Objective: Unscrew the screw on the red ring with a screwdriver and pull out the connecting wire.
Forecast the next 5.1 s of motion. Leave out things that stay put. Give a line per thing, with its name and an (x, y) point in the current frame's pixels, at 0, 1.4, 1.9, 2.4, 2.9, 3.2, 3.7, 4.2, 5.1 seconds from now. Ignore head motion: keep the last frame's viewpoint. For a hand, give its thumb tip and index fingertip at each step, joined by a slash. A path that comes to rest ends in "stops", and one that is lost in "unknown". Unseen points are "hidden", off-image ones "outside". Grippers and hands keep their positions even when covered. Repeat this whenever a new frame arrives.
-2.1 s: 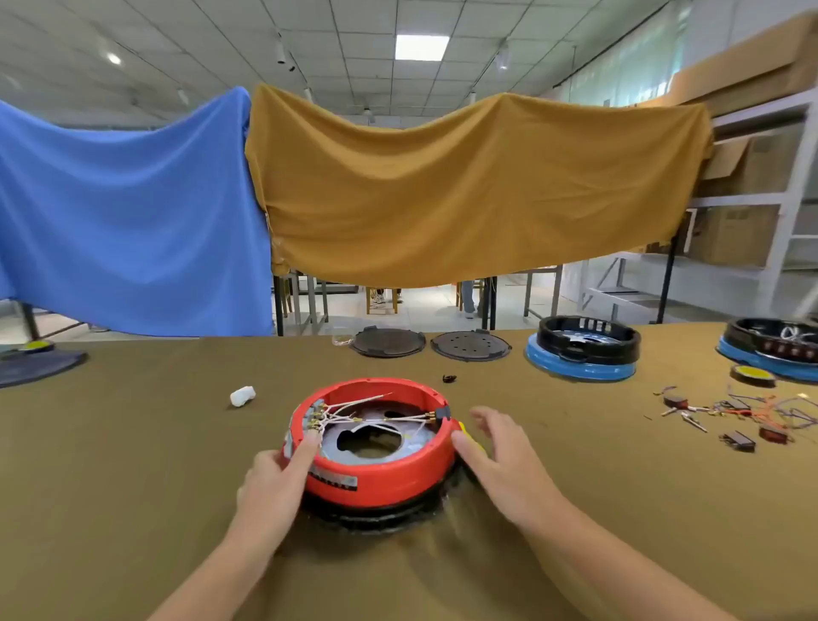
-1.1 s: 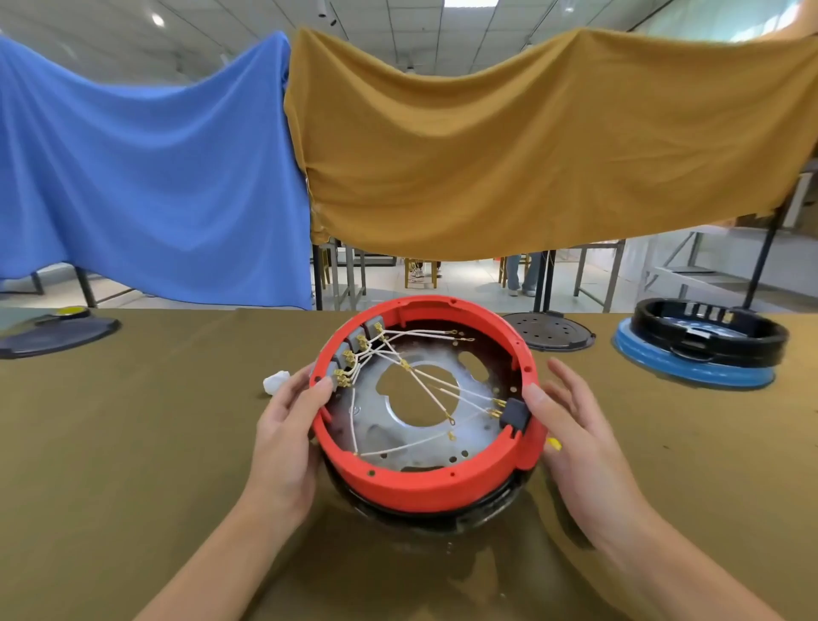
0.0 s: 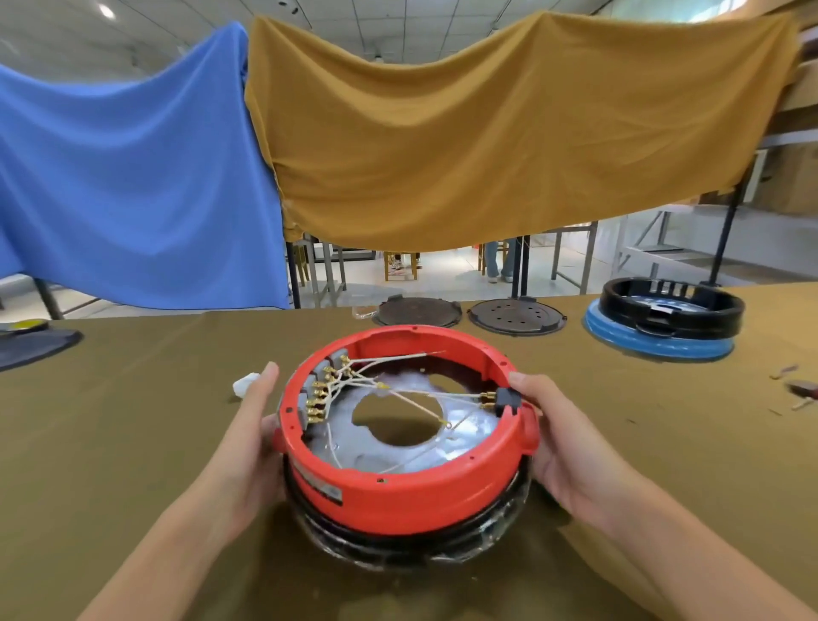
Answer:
red ring housing with black base: (404, 439) (374, 439) (379, 454) (384, 468) (398, 473) (397, 483) (395, 498) (400, 508) (400, 508)
slim grey metal screwdriver: hidden (584, 500) (564, 472) (549, 386) (533, 388) (530, 400) (524, 408) (532, 406) (525, 415)
short white wire with brass terminals: (458, 398) (458, 398) (458, 398) (458, 398) (458, 398) (458, 398) (458, 398) (467, 433) (469, 431)
left hand: (287, 362)/(342, 414) (283, 384)/(317, 401) unknown
right hand: (500, 382)/(475, 400) (539, 366)/(514, 384) (564, 517)/(560, 468) (556, 374)/(535, 379) (534, 368)/(513, 382) (514, 384)/(515, 395) (523, 380)/(507, 402) (525, 377)/(513, 399) (521, 381)/(513, 411)

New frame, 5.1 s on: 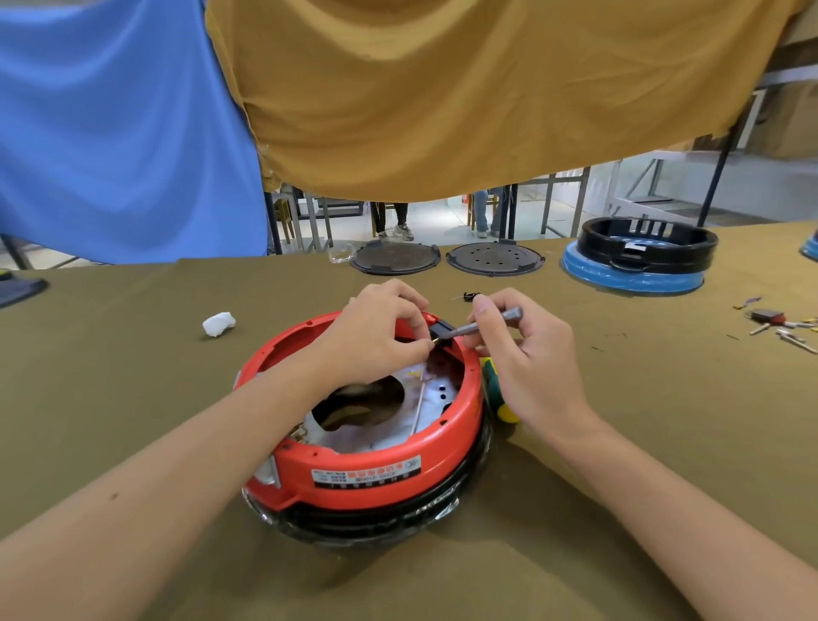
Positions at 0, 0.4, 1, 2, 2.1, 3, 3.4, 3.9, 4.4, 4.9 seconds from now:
slim grey metal screwdriver: (478, 327) (473, 331) (469, 335) (475, 328) (480, 325) (469, 337) (470, 337) (470, 335) (464, 342) (460, 346)
right hand: (480, 299)/(471, 329) (469, 308)/(462, 329) (455, 327)/(449, 333) (466, 317)/(460, 331) (472, 311)/(464, 327) (456, 327)/(455, 333) (456, 330)/(453, 336) (455, 331)/(452, 335) (455, 336)/(458, 341) (447, 341)/(455, 346)

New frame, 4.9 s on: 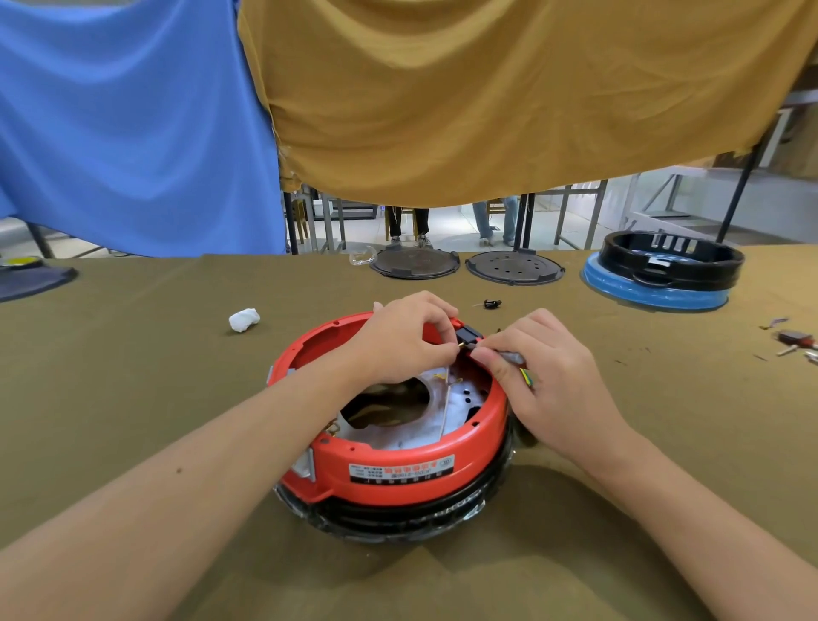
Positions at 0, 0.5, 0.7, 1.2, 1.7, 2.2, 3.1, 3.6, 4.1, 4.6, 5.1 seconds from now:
slim grey metal screwdriver: (495, 352) (500, 346) (503, 342) (496, 353) (505, 339) (498, 345) (502, 338) (515, 305) (508, 302) (522, 300) (600, 324)
short white wire with brass terminals: (452, 347) (451, 346) (451, 346) (451, 347) (450, 346) (450, 346) (445, 347) (448, 325) (494, 309) (513, 313) (587, 344)
left hand: (456, 345)/(452, 354) (455, 345)/(451, 354) (454, 345)/(451, 354) (455, 345)/(453, 353) (451, 345)/(447, 354) (452, 344)/(450, 353) (442, 349)/(441, 357) (452, 334)/(450, 346) (486, 311)/(484, 318) (514, 316)/(504, 322) (369, 333)/(363, 308)
right hand: (479, 347)/(484, 352) (491, 343)/(481, 342) (499, 335)/(485, 337) (481, 351)/(482, 348) (504, 331)/(489, 332) (490, 339)/(485, 340) (508, 326)/(489, 330) (533, 305)/(515, 297) (499, 319)/(495, 323) (512, 320)/(507, 320) (608, 326)/(597, 343)

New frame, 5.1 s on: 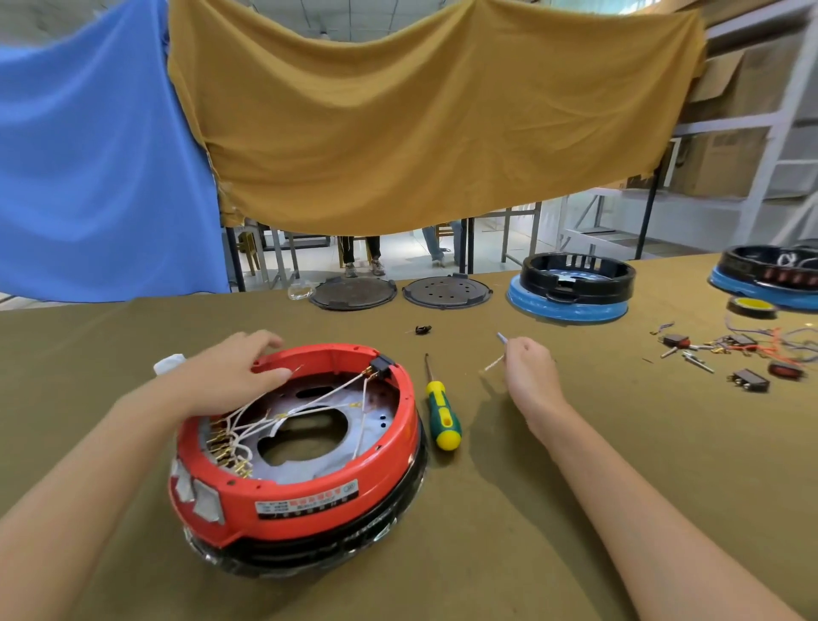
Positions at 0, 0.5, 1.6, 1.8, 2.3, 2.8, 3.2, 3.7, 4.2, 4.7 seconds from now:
red ring housing with black base: (299, 455) (304, 460) (307, 498) (308, 503) (302, 500) stops
slim grey metal screwdriver: (506, 343) (481, 327) (420, 360) (416, 365) (415, 370) (409, 377) stops
short white wire with brass terminals: (493, 364) (476, 405) hidden hidden hidden hidden hidden hidden hidden hidden
longer white wire with brass terminals: (326, 396) (326, 396) (326, 396) (326, 396) (307, 437) (310, 437) (307, 436) (305, 428) (303, 427) (297, 431)
left hand: (291, 371)/(288, 346) (242, 369)/(289, 358) (319, 363)/(338, 365) (314, 360)/(332, 363) (378, 394)/(371, 403) (382, 398)/(379, 406) (382, 401)/(376, 405) (383, 392)/(378, 397) stops
right hand: (514, 345)/(504, 361) (491, 336)/(474, 329) (415, 334)/(420, 360) (412, 336)/(420, 366) (412, 342)/(420, 373) (394, 353)/(409, 378) (387, 360)/(405, 379) (386, 369)/(396, 380) (388, 364)/(397, 379) (387, 373)/(397, 382)

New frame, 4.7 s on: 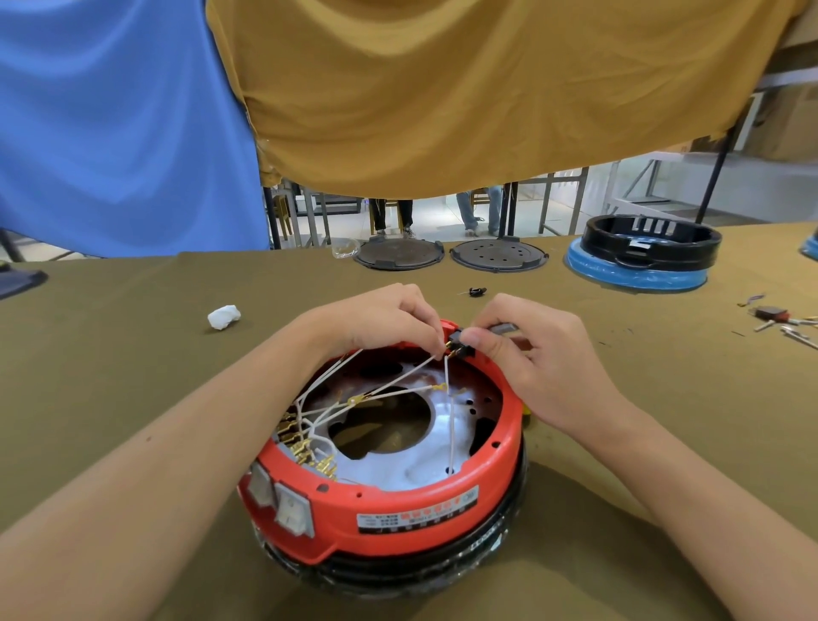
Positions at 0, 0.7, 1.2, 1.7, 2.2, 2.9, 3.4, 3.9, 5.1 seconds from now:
slim grey metal screwdriver: (483, 335) (495, 324) (484, 336) (486, 330) (492, 325) stops
right hand: (465, 329)/(474, 339) (485, 299)/(495, 326) (463, 329)/(471, 338) (470, 312)/(479, 334) (478, 308)/(484, 326) (478, 312)/(482, 329) (475, 313)/(477, 330) (483, 303)/(488, 326) (481, 309)/(484, 327)

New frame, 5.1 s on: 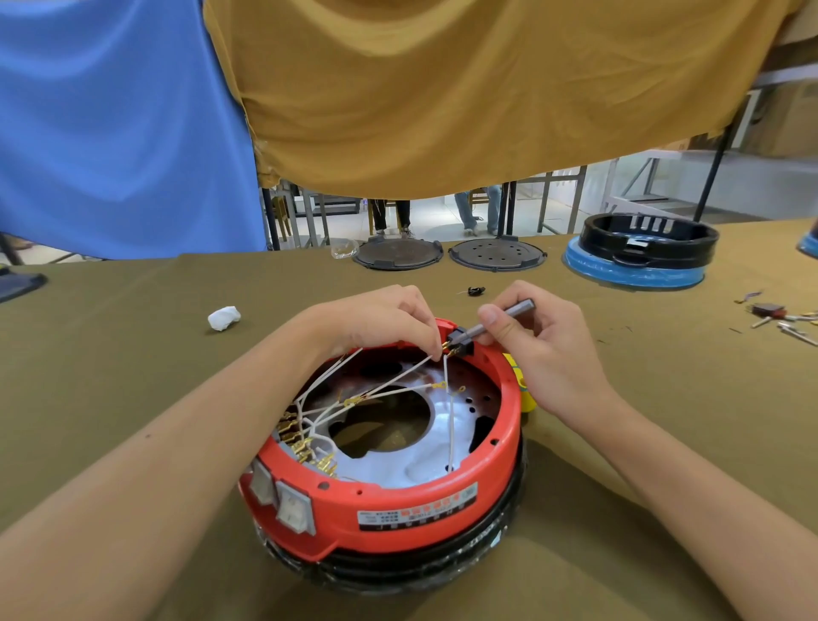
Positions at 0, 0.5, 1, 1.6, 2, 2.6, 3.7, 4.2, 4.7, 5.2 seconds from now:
red ring housing with black base: (382, 452) (382, 452) (382, 452) (382, 452) (382, 452) (382, 452) (382, 452) (382, 452) (382, 452) (406, 443)
slim grey metal screwdriver: (489, 324) (487, 325) (488, 325) (510, 289) (526, 301) (512, 273) (616, 298) (577, 316) (587, 306) (546, 299)
longer white wire with brass terminals: (400, 376) (398, 376) (395, 376) (397, 334) (489, 269) (492, 285) (558, 374) (545, 352) (564, 377) (564, 378)
left hand: (449, 354)/(442, 359) (447, 354)/(439, 359) (445, 356)/(437, 360) (443, 294)/(439, 303) (490, 266)/(486, 270) (492, 285)/(493, 288) (345, 327)/(370, 320) (329, 335)/(366, 322) (323, 345)/(351, 324) (348, 338)/(352, 318)
right hand: (479, 308)/(483, 326) (474, 308)/(481, 329) (483, 304)/(486, 324) (526, 274)/(506, 282) (513, 290)/(488, 277) (505, 287)/(501, 287) (563, 320)/(562, 318) (526, 357)/(550, 364) (541, 342)/(545, 348) (534, 302)/(522, 293)

